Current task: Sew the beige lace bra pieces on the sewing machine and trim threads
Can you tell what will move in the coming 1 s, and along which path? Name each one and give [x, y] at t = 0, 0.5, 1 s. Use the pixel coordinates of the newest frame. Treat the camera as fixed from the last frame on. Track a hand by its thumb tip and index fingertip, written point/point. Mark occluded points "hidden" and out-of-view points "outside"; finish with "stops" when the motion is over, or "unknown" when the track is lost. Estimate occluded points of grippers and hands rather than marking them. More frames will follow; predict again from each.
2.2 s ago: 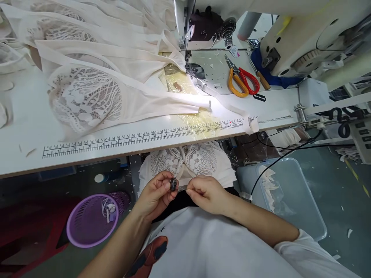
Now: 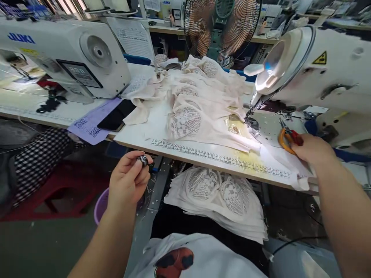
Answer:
small metal bobbin case: [143, 161] [149, 154] [148, 156]
scissors with red and yellow handles: hidden [280, 230] [207, 226]
left hand: [147, 162]/[145, 154] [153, 155]/[148, 149] [151, 157]/[146, 152]

